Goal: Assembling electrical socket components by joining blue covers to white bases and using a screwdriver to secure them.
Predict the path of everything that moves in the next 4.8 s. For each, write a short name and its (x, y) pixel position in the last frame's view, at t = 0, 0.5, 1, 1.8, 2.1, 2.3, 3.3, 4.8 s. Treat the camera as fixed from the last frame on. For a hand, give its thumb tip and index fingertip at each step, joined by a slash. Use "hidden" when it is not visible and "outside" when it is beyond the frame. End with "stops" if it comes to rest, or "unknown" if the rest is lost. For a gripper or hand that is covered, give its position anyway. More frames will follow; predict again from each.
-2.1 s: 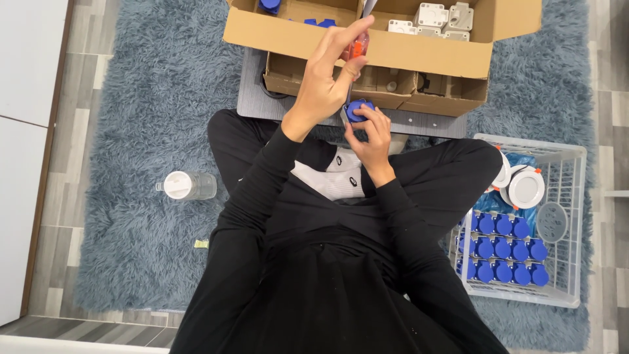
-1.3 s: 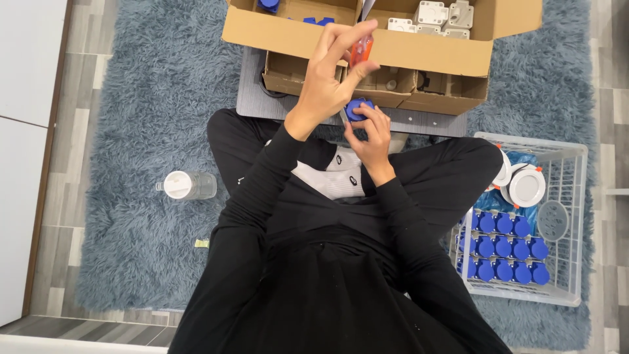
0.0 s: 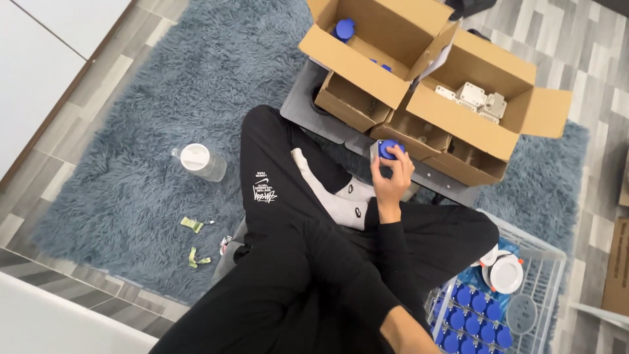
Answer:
orange-handled screwdriver: (398, 283) (365, 258) (347, 244) (345, 248) stops
white socket with blue cover: (386, 151) (389, 146) (389, 148) (358, 213) (354, 210) (354, 213) (356, 216) (361, 221)
left hand: (431, 349)/outside (423, 339)/outside (378, 271)/(393, 265) (342, 195)/(355, 192) (348, 208)/(355, 193) (349, 218)/(356, 195) (347, 230)/(359, 199) (356, 238)/(364, 199)
right hand: (377, 155)/(380, 161) (378, 149)/(382, 157) (375, 150)/(402, 144) (352, 226)/(377, 199) (352, 224)/(372, 198) (352, 223)/(366, 203) (362, 220)/(369, 203) (357, 233)/(372, 209)

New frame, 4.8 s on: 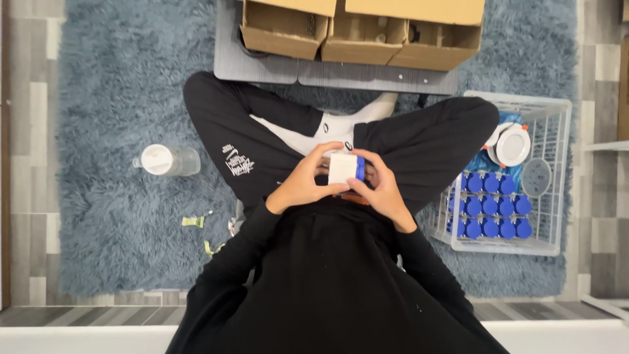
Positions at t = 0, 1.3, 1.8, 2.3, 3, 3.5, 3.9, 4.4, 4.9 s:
white socket with blue cover: (347, 169) (359, 178) (359, 177) (357, 178) (357, 177) (363, 177) (374, 176) (419, 171) (539, 176)
left hand: (347, 189)/(342, 145) (349, 194)/(350, 158) (351, 193)/(354, 159) (348, 191)/(346, 153) (350, 198)/(351, 158) (350, 196)/(354, 165) (346, 188)/(350, 156) (358, 196)/(365, 166) (341, 195)/(348, 169)
right hand: (347, 182)/(354, 151) (367, 176)/(362, 156) (368, 174)/(364, 149) (361, 177)/(360, 150) (358, 182)/(362, 153) (367, 178)/(363, 155) (359, 192)/(364, 170) (380, 187)/(388, 163) (512, 179)/(534, 173)

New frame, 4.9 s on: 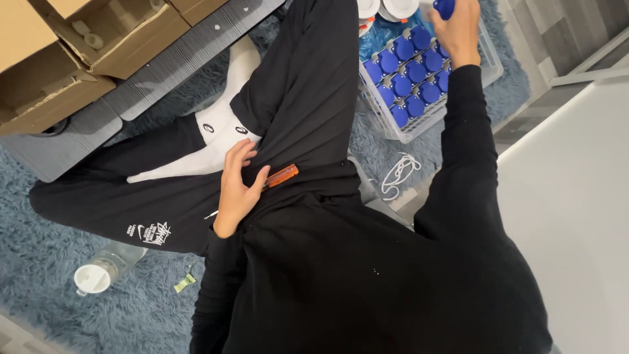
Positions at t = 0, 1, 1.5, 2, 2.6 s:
white socket with blue cover: (441, 7) (422, 42) (429, 34) stops
left hand: (268, 170)/(254, 142) (272, 172)/(265, 152) outside outside outside
right hand: (433, 11)/outside (430, 25)/(432, 10) (423, 7)/(428, 8) (312, 24)/(319, 2) (321, 8)/(325, 2)

